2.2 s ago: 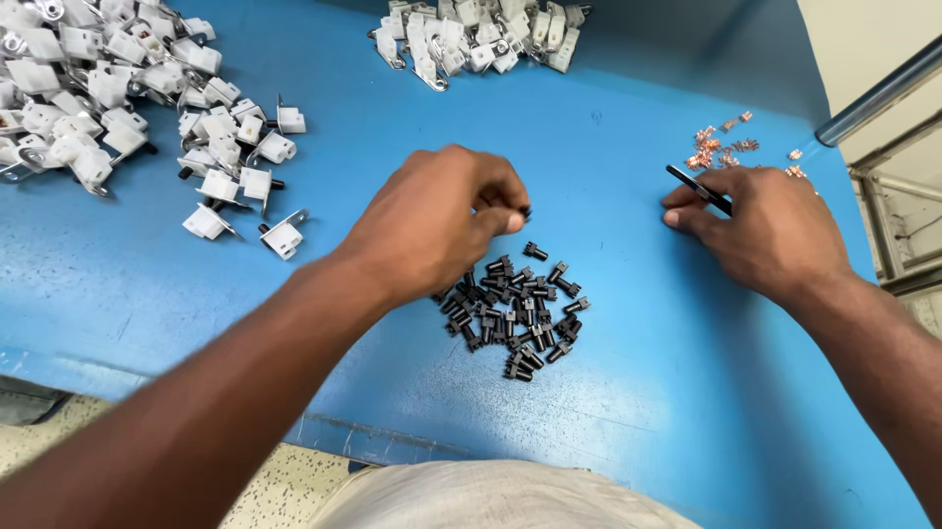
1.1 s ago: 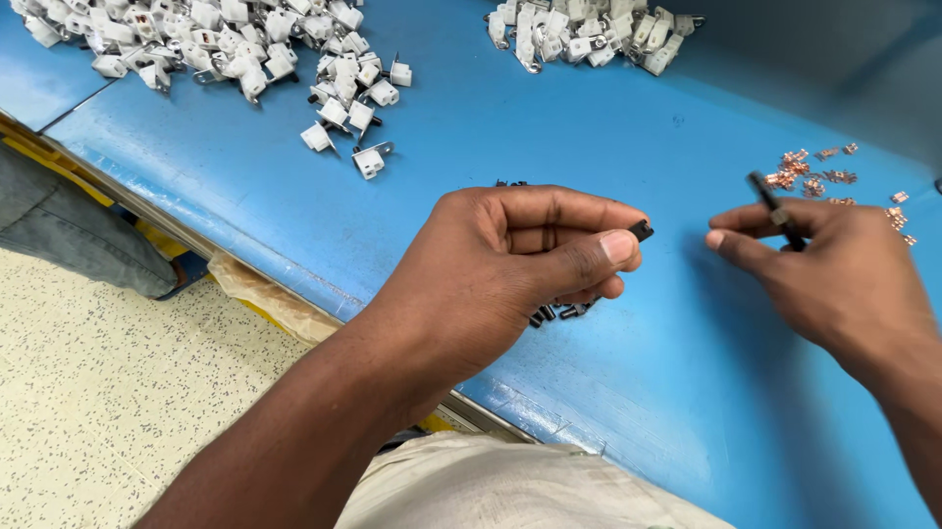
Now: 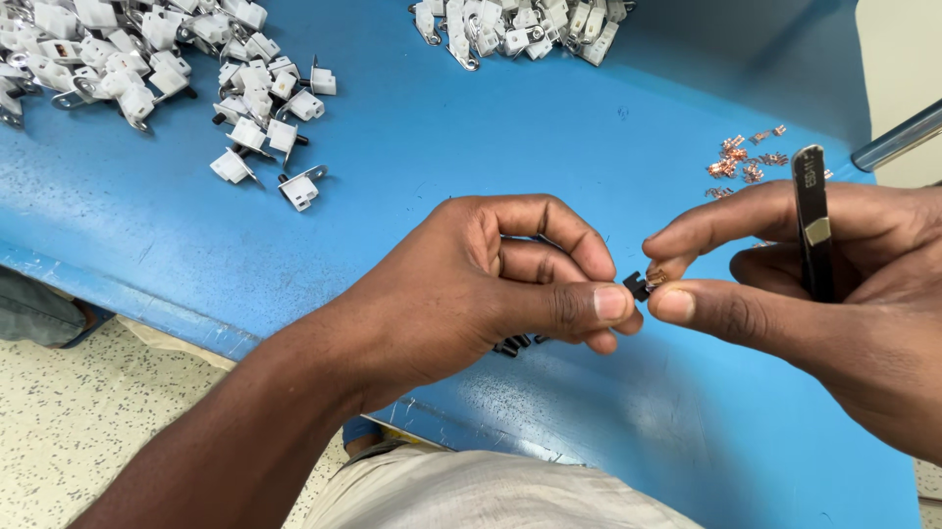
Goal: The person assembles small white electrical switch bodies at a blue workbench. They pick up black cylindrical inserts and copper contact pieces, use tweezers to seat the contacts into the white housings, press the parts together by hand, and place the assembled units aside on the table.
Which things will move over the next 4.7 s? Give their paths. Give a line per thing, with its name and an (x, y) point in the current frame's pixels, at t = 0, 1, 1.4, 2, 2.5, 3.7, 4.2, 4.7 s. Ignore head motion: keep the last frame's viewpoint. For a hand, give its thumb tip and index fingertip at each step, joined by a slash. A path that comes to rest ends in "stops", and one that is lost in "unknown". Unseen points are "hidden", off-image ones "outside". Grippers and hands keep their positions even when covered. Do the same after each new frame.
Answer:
black tweezers: (815, 228) (752, 302) (751, 295) (746, 308) (846, 219) (851, 193) (821, 191) (894, 218)
black cylindrical insert: (636, 287) hidden hidden hidden (667, 226) hidden hidden hidden
white switch housing: hidden (459, 33) (457, 78) (454, 104) (633, 247) (655, 266) (658, 252) (499, 208)
left hand: (625, 300)/(607, 287) (458, 65)/(468, 27) (455, 92)/(462, 68) (470, 125)/(447, 101) (651, 292)/(628, 248) (687, 322)/(653, 271) (689, 305)/(660, 251) (519, 243)/(506, 204)
right hand: (696, 303)/(691, 264) (686, 307)/(705, 306) (679, 303)/(701, 307) (688, 318)/(710, 314) (704, 236)/(715, 222) (921, 150)/(760, 188) (864, 139)/(784, 156) (840, 203)/(844, 187)

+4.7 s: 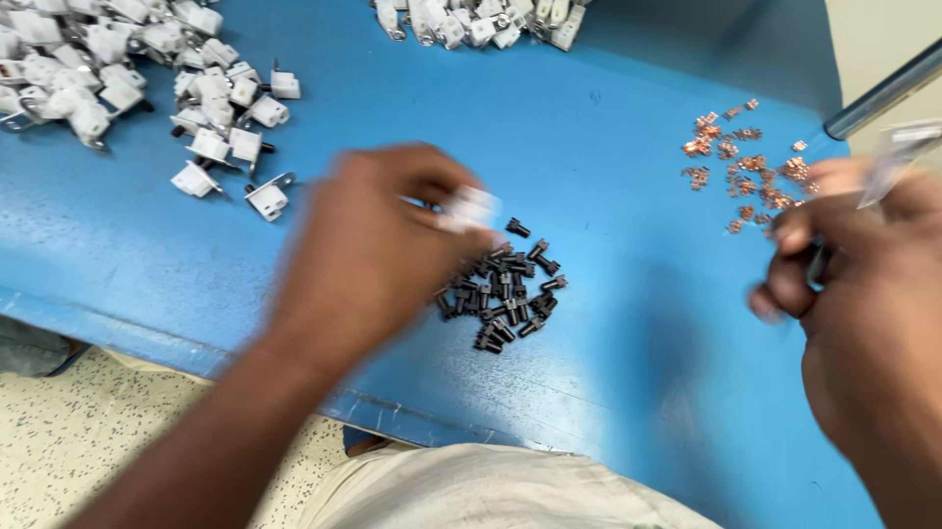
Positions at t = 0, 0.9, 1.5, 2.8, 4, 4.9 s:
black tweezers: (868, 198) (762, 236) (717, 282) (750, 256) (743, 342) (838, 129)
white switch housing: (468, 212) (311, 181) stops
copper contact: hidden (675, 299) (667, 293) (664, 308) (681, 338) hidden
left hand: (492, 246)/(477, 206) (444, 232)/(447, 207) (534, 285)/(547, 279) (674, 339)/(672, 272) (439, 10)/(399, 13) (676, 182)/(643, 174)
right hand: (814, 185)/(817, 168) (711, 262)/(715, 256) (683, 306)/(687, 299) (699, 289)/(672, 305) (696, 356)/(706, 352) (720, 178)/(718, 193)

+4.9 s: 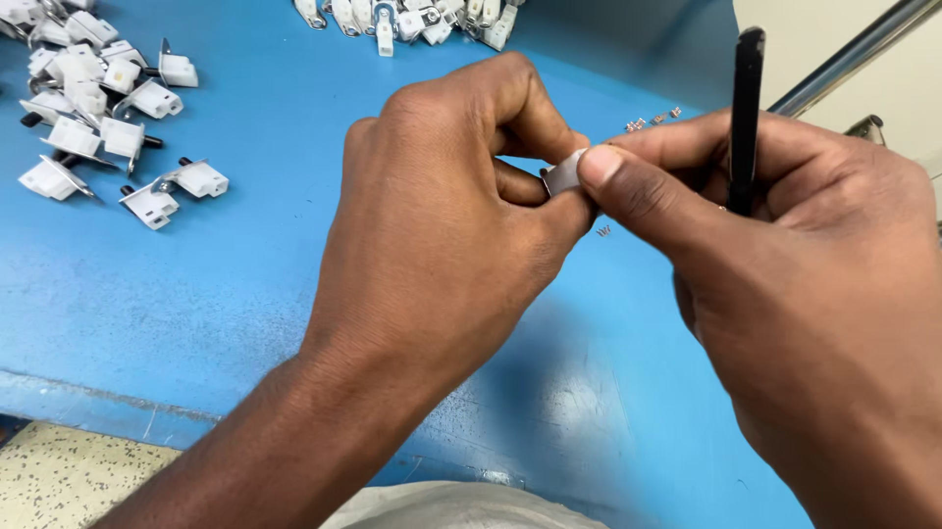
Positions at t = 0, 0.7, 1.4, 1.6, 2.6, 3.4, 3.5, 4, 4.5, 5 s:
black tweezers: (743, 132) (814, 106) (747, 137) (631, 161) (585, 217) (690, 173) (686, 170) (658, 218) (621, 295) (718, 179)
white switch housing: (567, 173) (619, 194) (601, 253) (311, 195) (206, 218) stops
black cylindrical insert: hidden hidden hidden hidden (483, 249) (573, 206) (572, 213) (572, 271) (573, 301) (586, 197)
copper contact: hidden hidden hidden hidden hidden (586, 194) (584, 201) (579, 263) (576, 298) hidden
white switch housing: (384, 32) (384, 32) (384, 32) (384, 32) (384, 32) (384, 32) (384, 32) (384, 32) (388, 33) (531, 188)
left hand: (593, 183)/(560, 174) (642, 219)/(621, 183) (607, 267)/(582, 204) (338, 217)/(307, 190) (494, 281)/(473, 262) (544, 181)/(573, 227) (544, 189)/(573, 234) (539, 222)/(541, 254) (394, 63)/(357, 52) (522, 185)/(541, 190)
right hand: (637, 179)/(637, 195) outside/(807, 13) (782, 109)/(701, 107) (613, 179)/(615, 185) (565, 248)/(565, 242) (634, 187)/(585, 203) (629, 185)/(583, 208) (591, 260)/(580, 245) (581, 314)/(585, 320) (607, 198)/(606, 204)

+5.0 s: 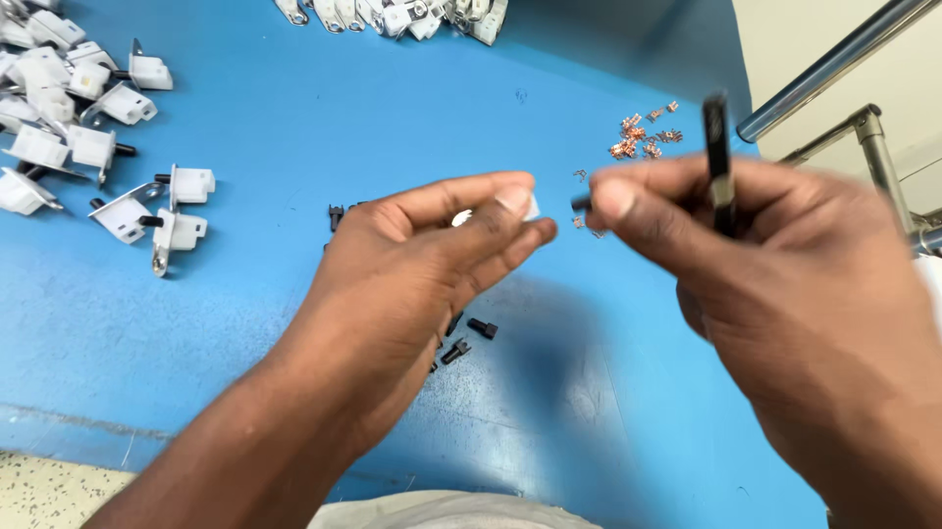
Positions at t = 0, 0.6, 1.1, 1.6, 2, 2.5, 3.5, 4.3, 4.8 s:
black tweezers: (721, 184) (728, 189) (666, 281) (733, 125) (736, 170) (637, 192) (612, 194) (599, 240) (606, 273)
white switch housing: (191, 185) (191, 185) (191, 185) (191, 185) (191, 185) (191, 185) hidden (187, 183) (173, 174)
white switch housing: (521, 209) (568, 233) (528, 233) (562, 247) (527, 241) (399, 198) (306, 125) (220, 196) (205, 188)
copper contact: hidden hidden hidden hidden hidden (580, 221) hidden hidden (564, 269)
left hand: (514, 192)/(535, 194) (584, 236)/(579, 191) (564, 233)/(561, 211) (614, 257)/(601, 228) (552, 258)/(542, 237) (425, 236)/(422, 206) (363, 163)/(353, 114) (244, 205)/(213, 171) (232, 155)/(212, 128)
right hand: (604, 205)/(603, 209) (622, 196)/(626, 185) (680, 198)/(642, 223) (856, 32)/(723, 79) (785, 116)/(761, 124) (599, 214)/(607, 225) (581, 228)/(591, 224) (574, 261)/(583, 254) (570, 282)/(575, 272)

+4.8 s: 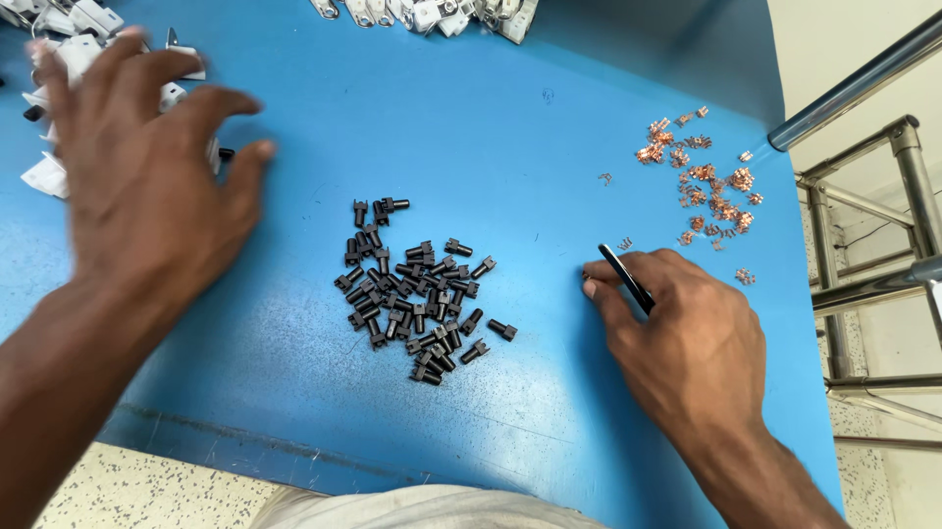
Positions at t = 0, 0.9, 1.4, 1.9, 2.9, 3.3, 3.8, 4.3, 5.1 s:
black tweezers: (629, 281) (629, 282) (702, 265) (805, 194) (724, 205) (608, 309) (746, 211) (727, 177) (766, 142)
white switch housing: (203, 169) (180, 155) stops
white switch housing: (236, 185) (216, 171) stops
black cylindrical insert: hidden hidden hidden (584, 190) (563, 282) (559, 301) (594, 223) (574, 186) hidden
copper contact: (586, 275) (586, 282) (589, 249) (595, 181) hidden hidden hidden (588, 186) hidden
white switch housing: hidden (447, 66) (447, 66) (447, 66) (447, 66) (454, 69) (523, 154) (558, 225) (610, 261)
left hand: (258, 148)/(239, 121) (400, 211)/(392, 184) (457, 148)/(470, 139) (559, 165)/(578, 199) (555, 190)/(565, 229) (465, 76)/(442, 46) (508, 177)/(495, 158) (571, 212)/(548, 217) (613, 261)/(580, 255)
right hand: (591, 288)/(597, 278) (585, 299)/(588, 278) (607, 277)/(610, 268) (616, 204)/(611, 170) (583, 229)/(575, 209) (564, 314)/(570, 299) (599, 213)/(602, 210) (599, 206)/(611, 203) (894, 60)/(793, 60)

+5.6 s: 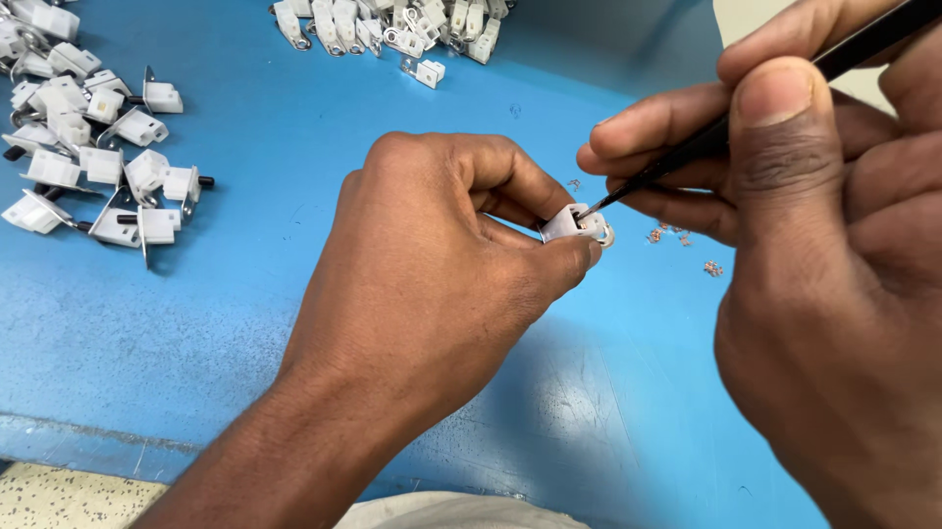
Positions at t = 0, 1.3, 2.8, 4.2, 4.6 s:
black tweezers: (729, 128) (631, 184) (670, 232) (770, 145) (748, 176)
white switch housing: (575, 226) (318, 177) (234, 220) stops
black cylindrical insert: hidden hidden (575, 250) (610, 155) (589, 194)
copper contact: hidden (597, 245) (587, 245) hidden (590, 186)
white switch housing: (428, 72) (428, 72) (428, 72) (547, 176) (578, 193)
left hand: (599, 239)/(568, 233) (330, 206)/(321, 185) (556, 270)/(530, 226) (558, 212)/(538, 128) (588, 232)/(561, 135)
right hand: (771, 74)/(712, 83) (597, 210)/(605, 229) (610, 230)/(582, 248) (648, 173)/(626, 159) (654, 228)/(647, 191)

